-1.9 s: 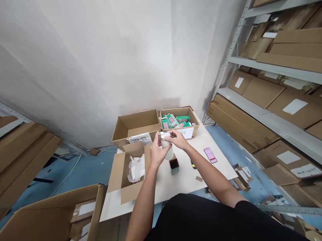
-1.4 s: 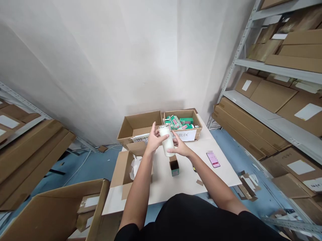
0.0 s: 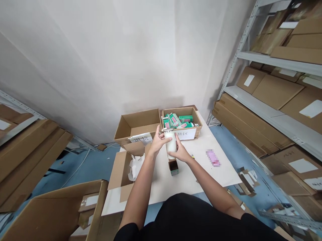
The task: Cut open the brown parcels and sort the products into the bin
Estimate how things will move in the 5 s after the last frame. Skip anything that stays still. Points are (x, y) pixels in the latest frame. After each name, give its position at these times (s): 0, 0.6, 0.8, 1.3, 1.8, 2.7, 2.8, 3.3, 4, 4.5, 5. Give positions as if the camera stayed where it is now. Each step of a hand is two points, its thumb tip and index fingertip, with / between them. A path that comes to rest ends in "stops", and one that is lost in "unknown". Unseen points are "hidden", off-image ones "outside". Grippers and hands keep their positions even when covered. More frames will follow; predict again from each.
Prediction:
white cylindrical cup: (171, 142) (170, 155) (172, 159) (173, 166) hidden hidden hidden hidden hidden hidden hidden
green and white product carton: (174, 167) (175, 169) (175, 169) (173, 164) (174, 167) (176, 167) (177, 169) (174, 162) (173, 117) (174, 120) (174, 120)
left hand: (171, 137)/(159, 124) (173, 154)/(168, 147) (174, 160)/(170, 152) (173, 164)/(170, 159) (170, 169)/(171, 163) (171, 172)/(172, 166) (172, 174)/(173, 166) (169, 164)/(168, 158) (172, 112)/(167, 106) (159, 139)/(155, 131) (134, 182)/(132, 175)
right hand: (167, 153)/(175, 133) (176, 166)/(178, 161) (178, 164)/(180, 169) (178, 164)/(179, 168) (176, 172)/(175, 165) (176, 176)/(177, 166) (176, 175)/(179, 166) (173, 162)/(174, 161) (182, 112)/(182, 108) (173, 137)/(172, 130) (135, 177)/(135, 168)

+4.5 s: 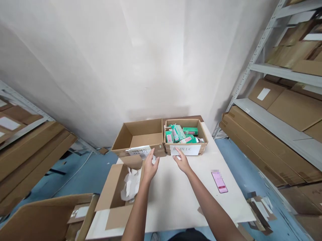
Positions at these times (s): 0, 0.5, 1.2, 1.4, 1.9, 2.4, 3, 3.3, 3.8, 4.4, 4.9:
open cardboard box with white wrapping: (126, 189) (131, 186) (169, 166) (199, 167) outside outside stops
left hand: (158, 157)/(154, 147) (125, 204)/(124, 193) (150, 202)/(151, 201) (184, 210)/(185, 207) outside outside outside/(166, 223) outside outside outside outside
right hand: (173, 156)/(174, 147) (127, 198)/(129, 187) (172, 207)/(171, 206) (210, 226)/(210, 224) outside outside (185, 238)/(184, 217) outside/(100, 235) outside outside outside

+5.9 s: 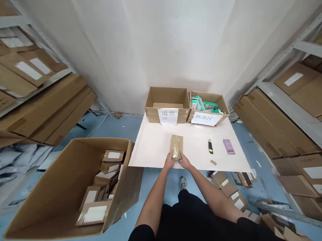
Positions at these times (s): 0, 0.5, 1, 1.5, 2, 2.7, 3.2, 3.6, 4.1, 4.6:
small taped brown parcel: (176, 147) (180, 143) (179, 143) (181, 143) (179, 143) (182, 142) (185, 142) (190, 140) stops
black and yellow utility knife: (210, 147) (210, 147) (211, 144) (199, 137) (198, 142) (195, 152) (197, 139) (204, 135) (204, 141) (203, 141)
left hand: (175, 160)/(173, 150) (178, 150)/(176, 143) (177, 147)/(172, 135) (179, 149)/(173, 137) (180, 149)/(175, 138) (182, 148)/(177, 137) (188, 148)/(178, 141) (191, 145)/(188, 140) stops
right hand: (178, 161)/(177, 150) (192, 148)/(190, 140) (211, 146)/(213, 142) (198, 140)/(200, 135) (180, 143)/(178, 136) (195, 155)/(194, 148) (192, 143)/(199, 137) (205, 135)/(203, 136) (201, 138)/(203, 141) (202, 141)/(203, 144)

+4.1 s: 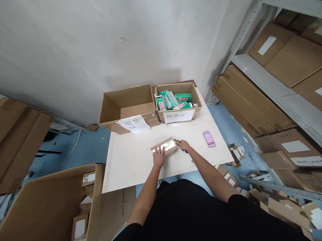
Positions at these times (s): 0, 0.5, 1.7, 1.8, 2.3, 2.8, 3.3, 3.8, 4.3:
small taped brown parcel: (165, 148) (164, 148) (171, 144) (171, 144) (163, 146) stops
black and yellow utility knife: (180, 145) (180, 144) (183, 137) (185, 143) (176, 135) (176, 139) (179, 143) (176, 140) (178, 142)
left hand: (165, 154)/(164, 147) (165, 153)/(163, 147) (166, 151)/(171, 141) (166, 151)/(171, 141) (164, 152)/(162, 145) stops
right hand: (177, 142)/(179, 145) (177, 145)/(180, 148) (179, 141)/(183, 140) (180, 146)/(185, 146) (173, 135)/(175, 138) (173, 139)/(177, 143) (177, 142)/(180, 147) (174, 139)/(177, 143) (176, 142)/(179, 145)

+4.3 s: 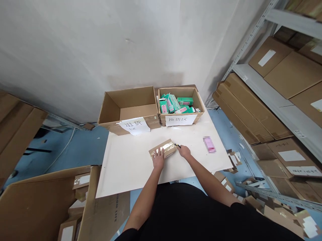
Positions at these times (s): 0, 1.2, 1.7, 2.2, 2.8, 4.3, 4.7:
small taped brown parcel: (163, 150) (163, 152) (164, 150) (171, 149) (167, 147) stops
black and yellow utility knife: (179, 147) (181, 154) (178, 151) (182, 149) (176, 150) hidden (179, 154)
left hand: (164, 156)/(163, 149) (163, 159)/(163, 151) (159, 154)/(158, 149) (165, 156)/(165, 153) (162, 153)/(159, 150) (170, 154)/(163, 142) (169, 154)/(162, 141)
right hand: (177, 146)/(179, 149) (178, 152)/(180, 156) (172, 151)/(176, 152) (181, 143)/(179, 146) (172, 144)/(172, 147) (165, 145)/(166, 143) (180, 159)/(180, 158)

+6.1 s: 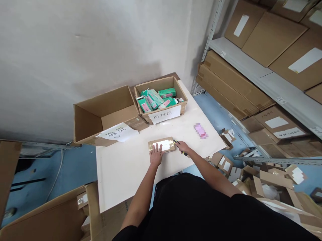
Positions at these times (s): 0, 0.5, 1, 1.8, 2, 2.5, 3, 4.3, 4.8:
black and yellow utility knife: (181, 147) (181, 150) (180, 149) (167, 147) (170, 136) (182, 142) (181, 144) (185, 142) (185, 142)
left hand: (163, 151)/(162, 144) (163, 152)/(161, 145) (157, 146)/(156, 142) (153, 155)/(157, 142) (158, 157)/(159, 144) (166, 147)/(164, 137) unknown
right hand: (174, 143)/(177, 147) (175, 148)/(179, 151) (175, 147)/(179, 149) (163, 151)/(169, 148) (165, 144)/(171, 138) (180, 139)/(181, 142) (177, 139)/(178, 143) (170, 145)/(173, 140) (167, 144)/(173, 135)

